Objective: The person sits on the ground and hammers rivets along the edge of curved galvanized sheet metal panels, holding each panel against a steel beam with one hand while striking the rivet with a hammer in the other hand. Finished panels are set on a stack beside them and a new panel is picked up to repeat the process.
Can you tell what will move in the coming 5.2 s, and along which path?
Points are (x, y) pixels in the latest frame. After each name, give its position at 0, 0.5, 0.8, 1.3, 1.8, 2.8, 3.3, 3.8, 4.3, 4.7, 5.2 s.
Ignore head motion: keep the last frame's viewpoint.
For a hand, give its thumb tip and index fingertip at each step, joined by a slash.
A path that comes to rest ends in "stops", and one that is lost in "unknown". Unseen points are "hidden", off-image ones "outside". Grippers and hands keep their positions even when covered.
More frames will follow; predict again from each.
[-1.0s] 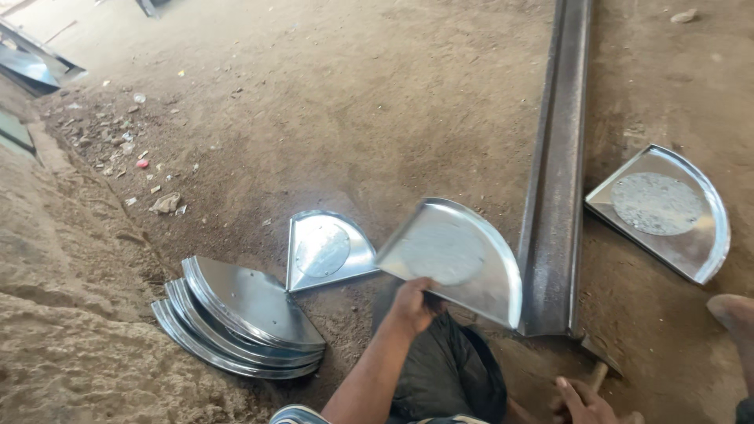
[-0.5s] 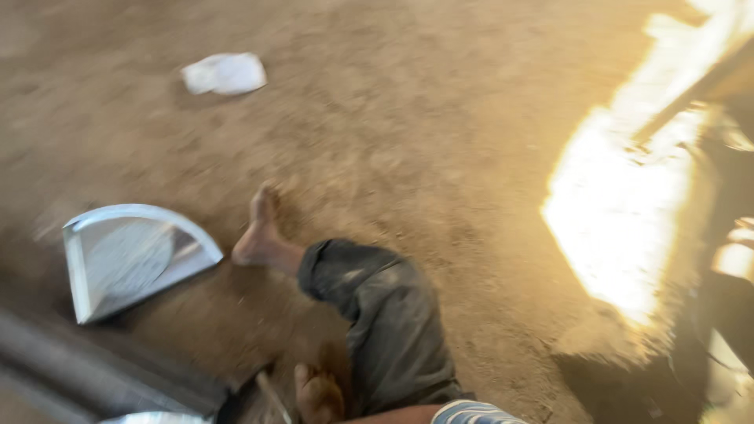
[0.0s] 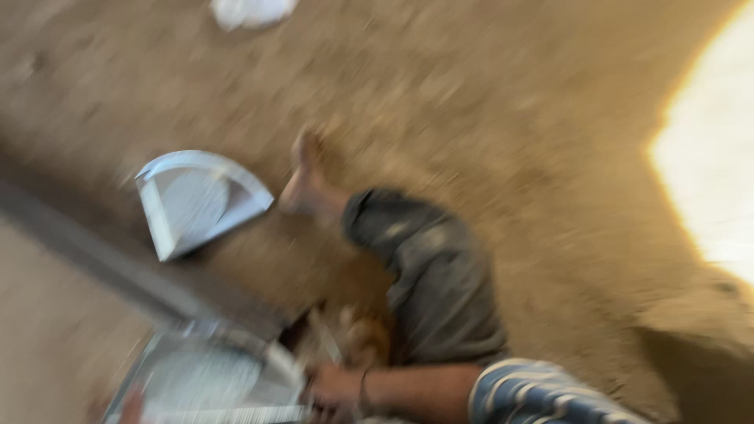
quarter-circle metal panel with a round galvanized patch: (210, 379) (203, 381) (205, 378) (208, 385) (227, 381) (222, 400) (229, 399) (230, 396) (229, 397) (229, 397) (208, 418)
left hand: (141, 383)/(153, 363) (143, 352)/(114, 342) (149, 363)/(100, 358) (161, 383)/(102, 374) (191, 374)/(142, 379) (180, 418)/outside (174, 413)/outside (188, 411)/(131, 422) (191, 414)/(131, 423) (198, 416)/(142, 418) (190, 422)/(135, 423)
right hand: (298, 383)/(294, 389) (294, 404)/(300, 416) (300, 402)/(296, 416) (301, 404)/(303, 411) (315, 400)/(328, 413) (309, 399)/(318, 400) (320, 389)/(329, 387) (324, 388)/(329, 386) (324, 390)/(332, 387) (321, 393)/(328, 392) (264, 312)/(217, 374)

